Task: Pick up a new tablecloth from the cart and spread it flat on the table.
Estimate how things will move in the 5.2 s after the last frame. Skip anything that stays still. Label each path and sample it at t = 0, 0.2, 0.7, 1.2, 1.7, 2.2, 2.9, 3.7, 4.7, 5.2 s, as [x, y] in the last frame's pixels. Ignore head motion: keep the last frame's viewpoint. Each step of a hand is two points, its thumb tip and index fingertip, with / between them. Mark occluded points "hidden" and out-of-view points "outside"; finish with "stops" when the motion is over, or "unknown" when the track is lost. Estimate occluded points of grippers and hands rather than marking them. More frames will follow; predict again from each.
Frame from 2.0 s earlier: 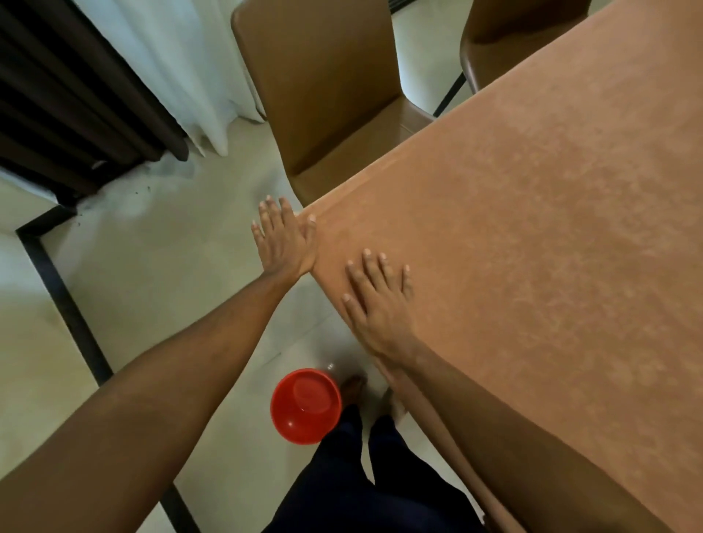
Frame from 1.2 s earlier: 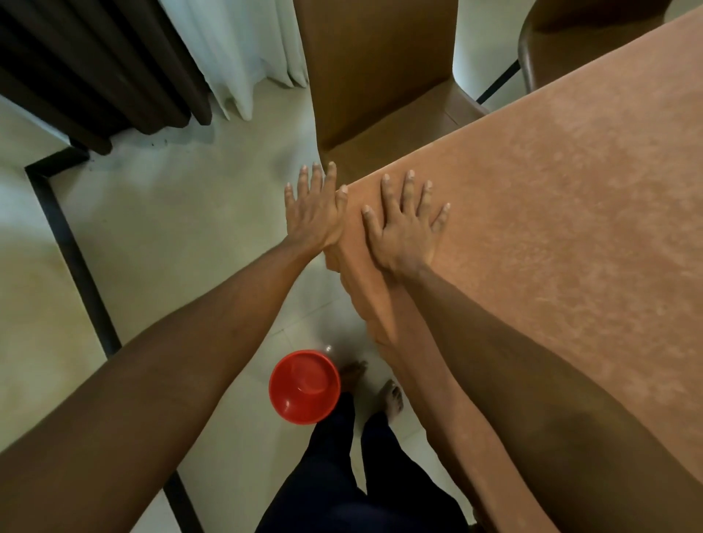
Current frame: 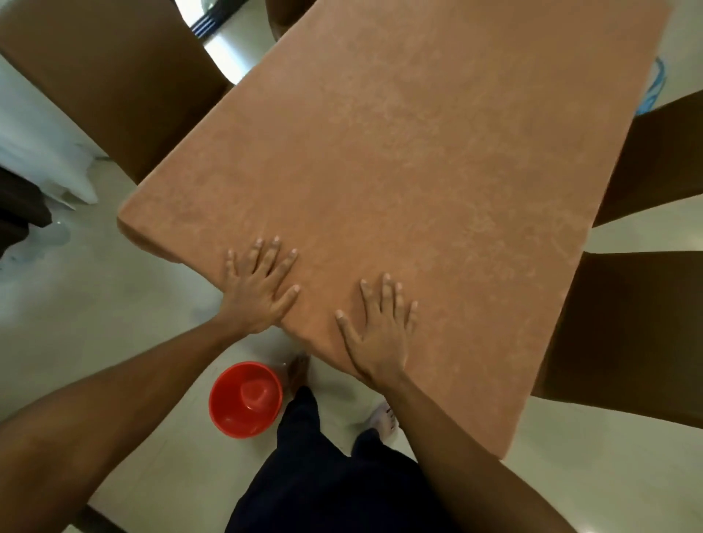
left hand: [296, 288]/[292, 252] [332, 288]/[325, 256] [444, 382]/[446, 337] [414, 331]/[419, 319] [240, 211]/[230, 185] [160, 184]/[139, 174] [275, 227]/[266, 202] [552, 370]/[525, 333] [551, 275]/[524, 254] [559, 269]/[531, 262]
right hand: [343, 311]/[367, 281] [404, 307]/[415, 285] [479, 351]/[491, 331] [476, 348]/[491, 325] [300, 265]/[310, 239] [218, 202]/[230, 179] [336, 290]/[350, 256] [567, 409]/[552, 376] [557, 243]/[536, 222] [625, 183]/[601, 167]

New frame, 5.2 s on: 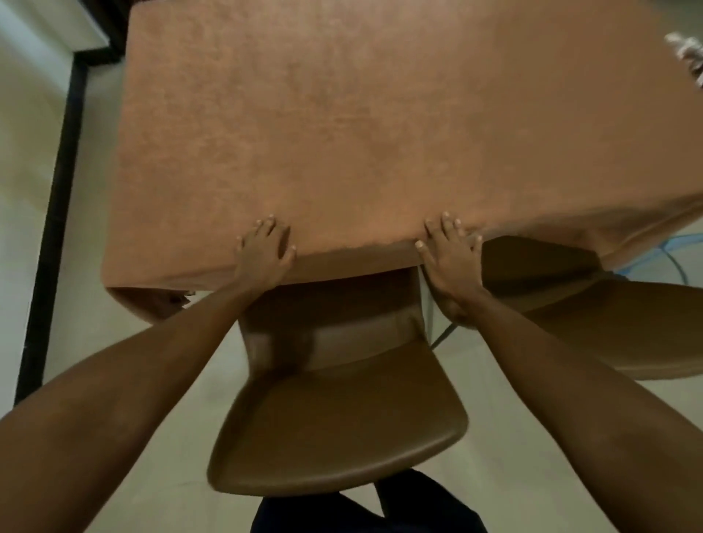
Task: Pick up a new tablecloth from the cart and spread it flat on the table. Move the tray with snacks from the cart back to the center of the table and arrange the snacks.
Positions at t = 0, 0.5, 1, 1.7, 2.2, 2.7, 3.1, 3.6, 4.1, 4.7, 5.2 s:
left hand: [290, 244]/[282, 224] [421, 229]/[414, 209] [535, 199]/[523, 181] [671, 185]/[649, 172] [628, 151]/[602, 135] [604, 103]/[577, 92] [586, 30]/[561, 24] outside outside [679, 46]/[667, 32] [663, 65]/[645, 52]
right hand: [422, 242]/[431, 221] [472, 218]/[470, 200] [643, 189]/[646, 175] outside [682, 141]/[657, 130] [613, 88]/[591, 81] [584, 13]/[570, 5] outside outside [683, 57]/[673, 57] outside

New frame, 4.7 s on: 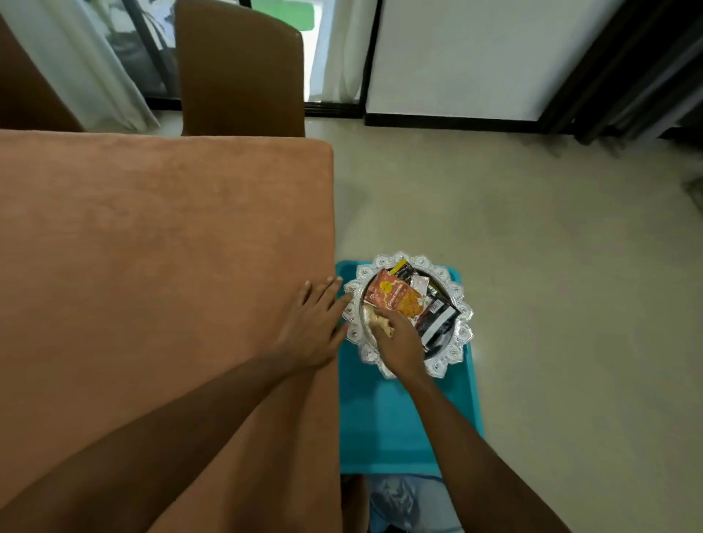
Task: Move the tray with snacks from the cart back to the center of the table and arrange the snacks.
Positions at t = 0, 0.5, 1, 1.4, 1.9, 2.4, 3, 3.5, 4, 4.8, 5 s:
ornate silver tray: [409, 314] [410, 316] [405, 317] [420, 309] [423, 293] [244, 383] outside outside outside outside outside
left hand: [347, 322]/[348, 293] [377, 311]/[369, 285] [367, 303]/[356, 289] [387, 293]/[378, 280] [361, 292]/[350, 257] [117, 419]/[89, 391] outside outside outside outside outside
right hand: [372, 324]/[375, 313] [457, 332]/[470, 320] [440, 324]/[461, 311] [457, 321]/[477, 302] [482, 307]/[505, 270] [347, 387]/[371, 321] [80, 483]/[52, 454] outside outside outside outside

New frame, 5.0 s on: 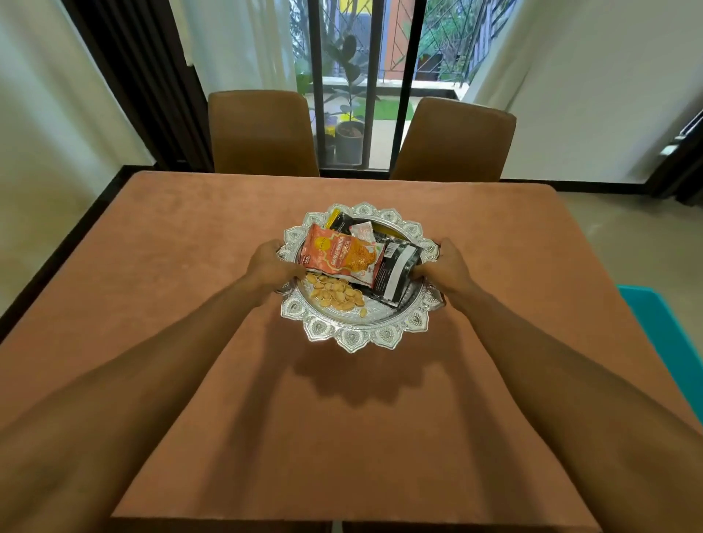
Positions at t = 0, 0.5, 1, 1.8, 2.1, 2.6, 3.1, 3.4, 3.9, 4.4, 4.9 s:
orange snack packet: [341, 254] [341, 254] [338, 249] [341, 241] [341, 241] [346, 238] [349, 236] [352, 234] [351, 234] [355, 243] [346, 258]
black snack packet with white stripes: [394, 271] [394, 271] [389, 268] [380, 259] [395, 260] [393, 263] [391, 265] [393, 265] [392, 265] [402, 267] [394, 273]
pile of loose golden snack pieces: [335, 293] [335, 293] [335, 293] [335, 293] [335, 293] [335, 293] [335, 293] [335, 293] [335, 293] [335, 293] [344, 306]
left hand: [301, 280]/[296, 257] [301, 272]/[284, 244] [318, 278]/[315, 255] [317, 282]/[317, 248] [314, 278]/[317, 247] [306, 275]/[307, 243] [306, 275]/[310, 240] [306, 271]/[309, 239] [306, 272]/[309, 238] [315, 272]/[320, 248] [335, 293]/[330, 298]
right hand: [415, 280]/[426, 249] [409, 274]/[430, 241] [380, 283]/[377, 256] [374, 275]/[370, 248] [338, 287]/[334, 275] [324, 284]/[314, 260] [316, 284]/[307, 268] [326, 270]/[316, 253] [341, 269]/[318, 261] [363, 276]/[338, 275] [350, 290]/[341, 296]

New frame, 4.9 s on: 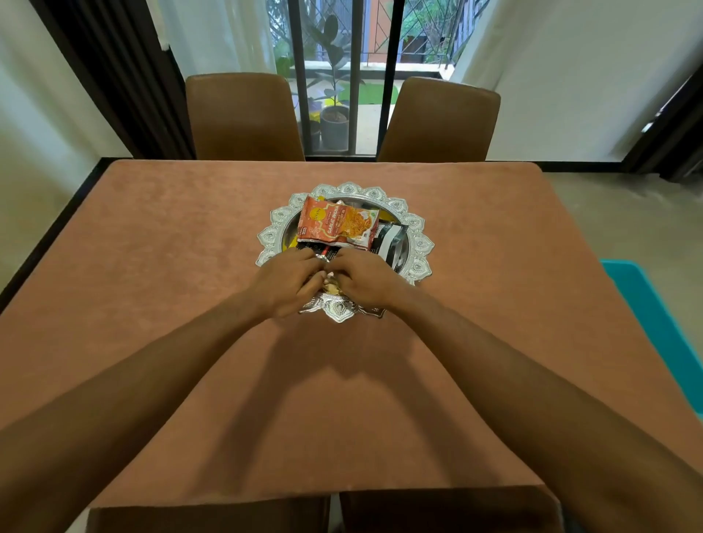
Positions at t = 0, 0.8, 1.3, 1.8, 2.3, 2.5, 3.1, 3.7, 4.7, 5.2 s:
pile of loose golden snack pieces: [332, 286] hidden hidden hidden hidden [365, 240] [381, 253] [396, 267] hidden hidden
left hand: [322, 273]/[318, 279] [325, 274]/[314, 284] [335, 273]/[324, 277] [351, 286]/[335, 295] [348, 263]/[331, 278] [330, 223]/[327, 243] [386, 227]/[379, 246] [351, 223]/[350, 234] [347, 298]/[355, 286] [348, 251]/[352, 243]
right hand: [337, 270]/[329, 277] [328, 280]/[338, 292] [341, 259]/[361, 275] [345, 246]/[363, 267] [359, 226]/[366, 240] [367, 227]/[373, 235] [360, 244]/[350, 243] [385, 234]/[383, 239] [372, 224]/[381, 253] [370, 233]/[372, 249]

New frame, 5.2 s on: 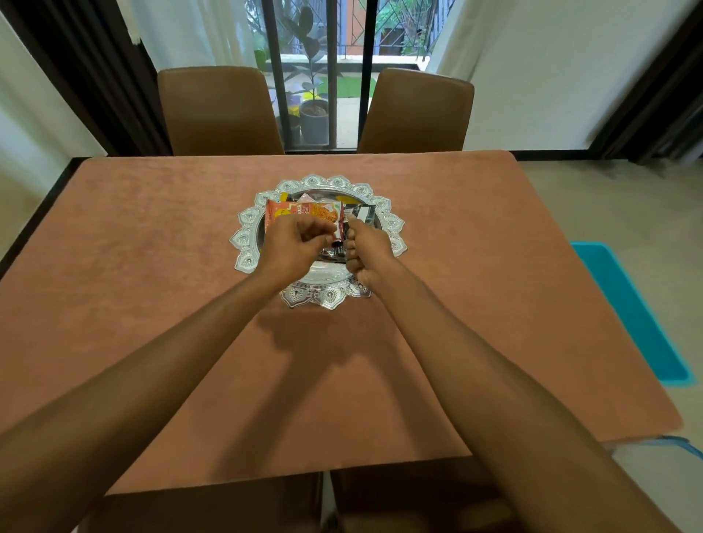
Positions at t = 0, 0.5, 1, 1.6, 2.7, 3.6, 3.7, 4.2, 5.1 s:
left hand: [328, 238]/[332, 231] [321, 231]/[329, 225] [318, 269]/[310, 282] [317, 269]/[310, 270] [329, 246]/[332, 232] [345, 299]/[325, 290] [345, 302]/[329, 283] [328, 286]/[333, 273] [393, 337]/[406, 320]
right hand: [349, 220]/[351, 236] [356, 210]/[358, 227] [348, 212]/[352, 249] [343, 217]/[354, 251] [341, 221]/[343, 247] [346, 219]/[356, 249] [344, 220]/[355, 252] [347, 220]/[355, 251] [378, 314]/[378, 332]

